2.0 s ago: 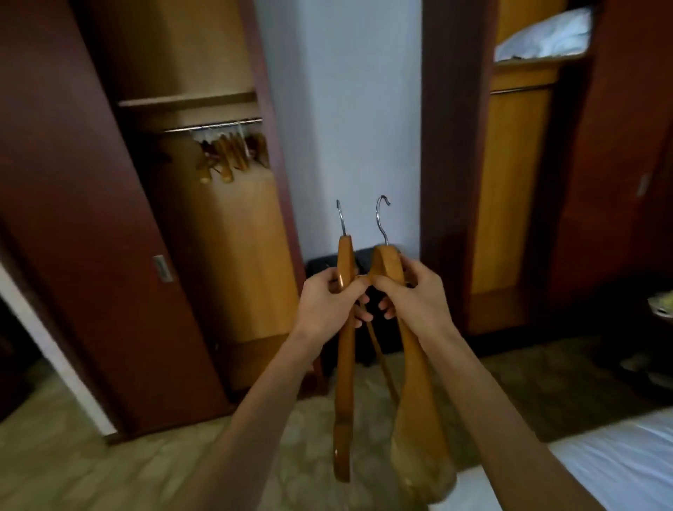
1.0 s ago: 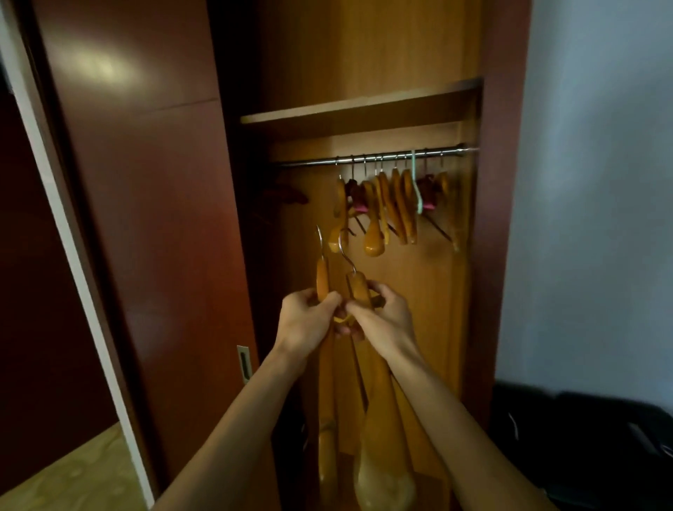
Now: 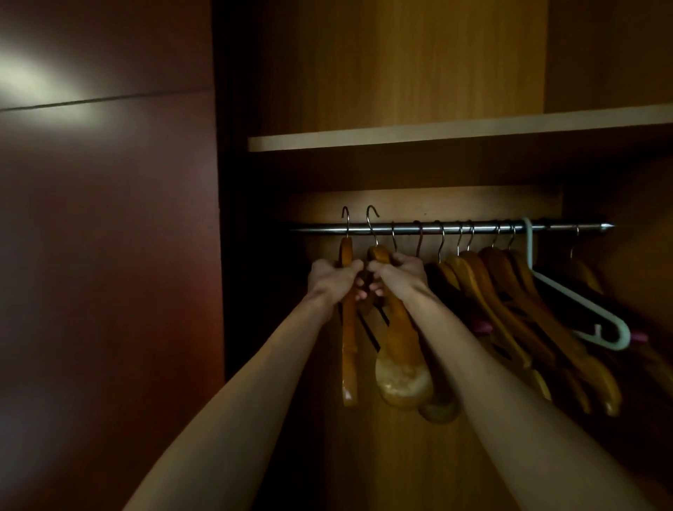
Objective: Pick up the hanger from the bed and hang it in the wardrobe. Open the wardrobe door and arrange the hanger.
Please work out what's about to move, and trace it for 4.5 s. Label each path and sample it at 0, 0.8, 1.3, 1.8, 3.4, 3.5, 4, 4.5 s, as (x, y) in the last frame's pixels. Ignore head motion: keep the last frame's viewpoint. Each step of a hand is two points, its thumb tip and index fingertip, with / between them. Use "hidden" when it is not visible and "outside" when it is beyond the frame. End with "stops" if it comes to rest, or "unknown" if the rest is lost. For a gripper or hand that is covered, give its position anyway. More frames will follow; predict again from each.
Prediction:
slim wooden hanger: (348, 300) (345, 301) (358, 303) (357, 316) hidden hidden (342, 403) (342, 403)
broad wooden suit hanger: (395, 321) (378, 322) (393, 324) (388, 325) hidden hidden (390, 402) (390, 402)
dark red front sliding door: (110, 253) (110, 253) (110, 253) (110, 253) (90, 506) (95, 501) (127, 486) (186, 491)
left hand: (358, 263)/(360, 273) (358, 273)/(361, 287) (371, 275)/(372, 285) (368, 334)/(353, 325) outside outside outside outside
right hand: (369, 264)/(381, 256) (365, 270)/(382, 263) (376, 277)/(387, 276) (383, 347)/(397, 333) outside outside outside outside

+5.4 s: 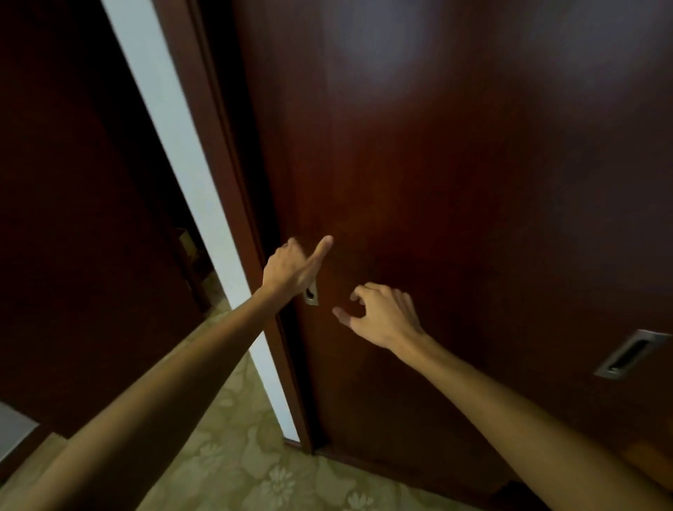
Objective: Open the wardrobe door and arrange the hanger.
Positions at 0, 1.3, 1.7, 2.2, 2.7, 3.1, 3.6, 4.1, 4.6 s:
dark red rear sliding door: (300, 190) (312, 186) (324, 180) (360, 181) (418, 178) (461, 178) (521, 188) (596, 196) (648, 192)
left hand: (329, 236)/(302, 254) (331, 225)/(302, 218) (350, 217)/(332, 204) (381, 221)/(363, 213) (438, 232)/(391, 239) (480, 236)/(425, 238) (539, 244)/(477, 242) (607, 251)/(539, 251) (648, 255)/(585, 261)
right hand: (334, 308)/(354, 297) (314, 276)/(330, 285) (335, 258)/(359, 280) (360, 262)/(391, 285) (412, 271)/(446, 299) (450, 277)/(486, 305) (496, 281)/(537, 312) (550, 289)/(597, 319) (581, 294)/(630, 325)

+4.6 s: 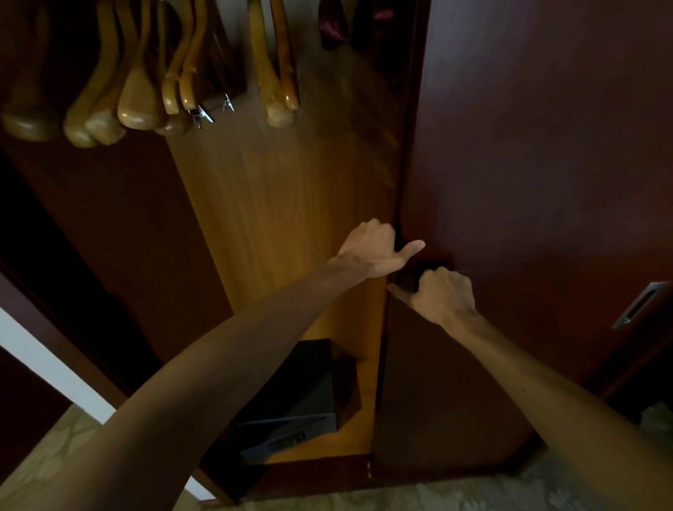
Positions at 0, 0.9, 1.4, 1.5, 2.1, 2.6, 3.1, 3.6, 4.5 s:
dark red rear sliding door: (404, 190) outside outside outside hidden hidden hidden hidden hidden
pair of wooden clip hangers: (186, 61) (186, 61) (186, 61) (186, 61) (185, 49) (198, 56) (214, 41) (236, 127) (238, 192)
left hand: (421, 241)/(379, 255) (307, 83)/(291, 118) (221, 19)/(222, 21) (208, 21)/(210, 18) outside/(180, 11) (217, 13)/(211, 29) outside/(212, 8) (250, 89)/(234, 88) (215, 186)/(228, 181)
right hand: (389, 284)/(429, 300) (328, 107)/(333, 130) outside (232, 2)/outside (169, 38)/(193, 37) (176, 64)/(204, 41) (180, 25)/(198, 28) (215, 128)/(227, 129) (248, 198)/(270, 185)

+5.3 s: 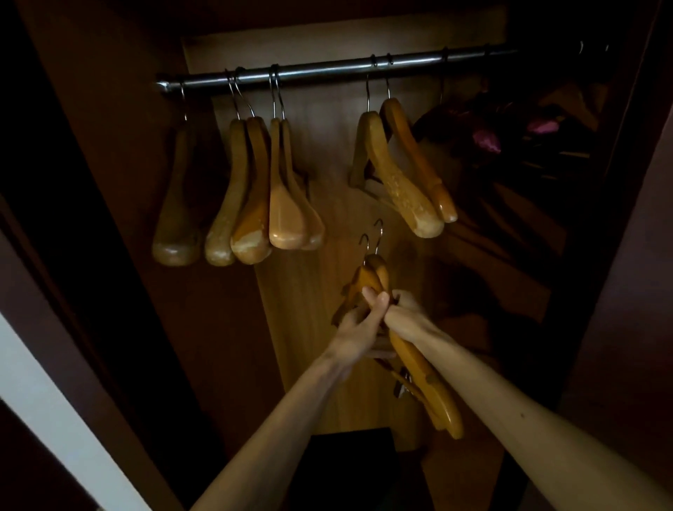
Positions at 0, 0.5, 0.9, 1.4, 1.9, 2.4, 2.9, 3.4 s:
pair of wooden clip hangers: (394, 332) (390, 335) (398, 277) (365, 175) (340, 134) (341, 159) (338, 166) (338, 166)
left hand: (388, 296)/(394, 305) (383, 305)/(382, 311) (389, 247)/(387, 251) (348, 152)/(352, 162) (324, 109)/(334, 118) (330, 134)/(330, 143) (357, 125)/(346, 99) (393, 132)/(385, 153)
right hand: (362, 286)/(371, 301) (375, 268)/(367, 293) (374, 215)/(372, 227) (352, 125)/(356, 140) (333, 102)/(329, 122) (338, 128)/(341, 149) (392, 109)/(399, 106) (400, 151)/(403, 148)

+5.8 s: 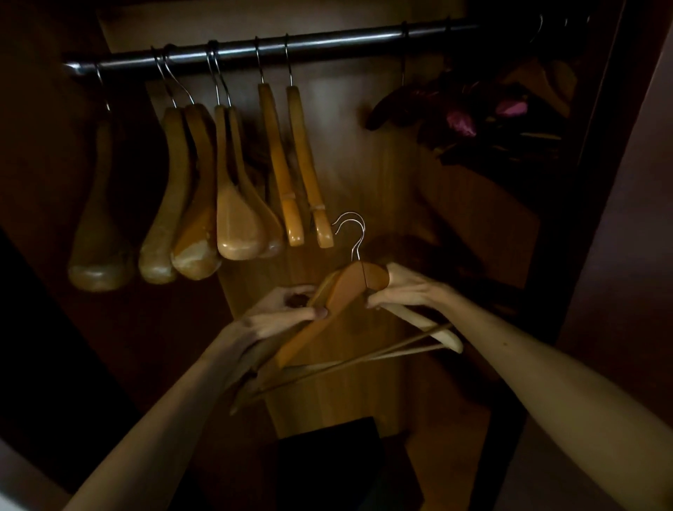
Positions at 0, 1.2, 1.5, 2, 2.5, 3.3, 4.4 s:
pair of pale and brown wooden hangers: (342, 311) (409, 329) (426, 296) (402, 167) (374, 127) (343, 163) (354, 155)
pair of burgundy padded hangers: (457, 105) (457, 105) (457, 105) (457, 105) (457, 105) (457, 105) (444, 95)
left hand: (329, 311)/(329, 293) (394, 264)/(373, 287) (400, 227)/(398, 251) (375, 88)/(367, 122) (348, 69)/(332, 98) (334, 108)/(333, 122) (431, 74)/(427, 81)
right hand: (369, 305)/(378, 299) (386, 271)/(380, 270) (407, 230)/(395, 224) (392, 110)/(393, 105) (375, 73)/(369, 81) (363, 124)/(376, 118) (450, 80)/(450, 91)

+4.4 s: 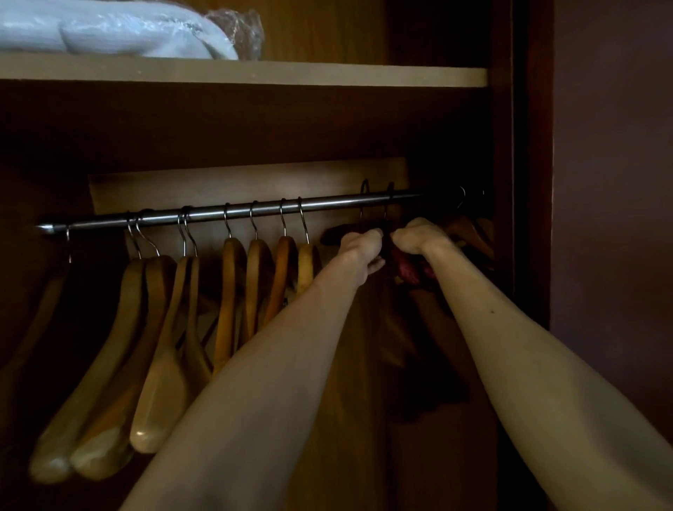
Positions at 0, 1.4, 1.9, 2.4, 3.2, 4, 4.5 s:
pair of burgundy padded hangers: (391, 253) (363, 460) (321, 452) (349, 438) (427, 461) (414, 291) (381, 247)
left hand: (380, 234)/(378, 238) (377, 433)/(363, 440) (325, 453)/(326, 441) (325, 432)/(321, 428) (411, 400)/(411, 411) (387, 242)/(384, 257) (356, 219)/(363, 231)
right hand: (396, 240)/(398, 246) (393, 431)/(378, 407) (380, 445)/(374, 404) (383, 478)/(392, 467) (411, 400)/(418, 401) (390, 243)/(394, 255) (361, 213)/(376, 214)

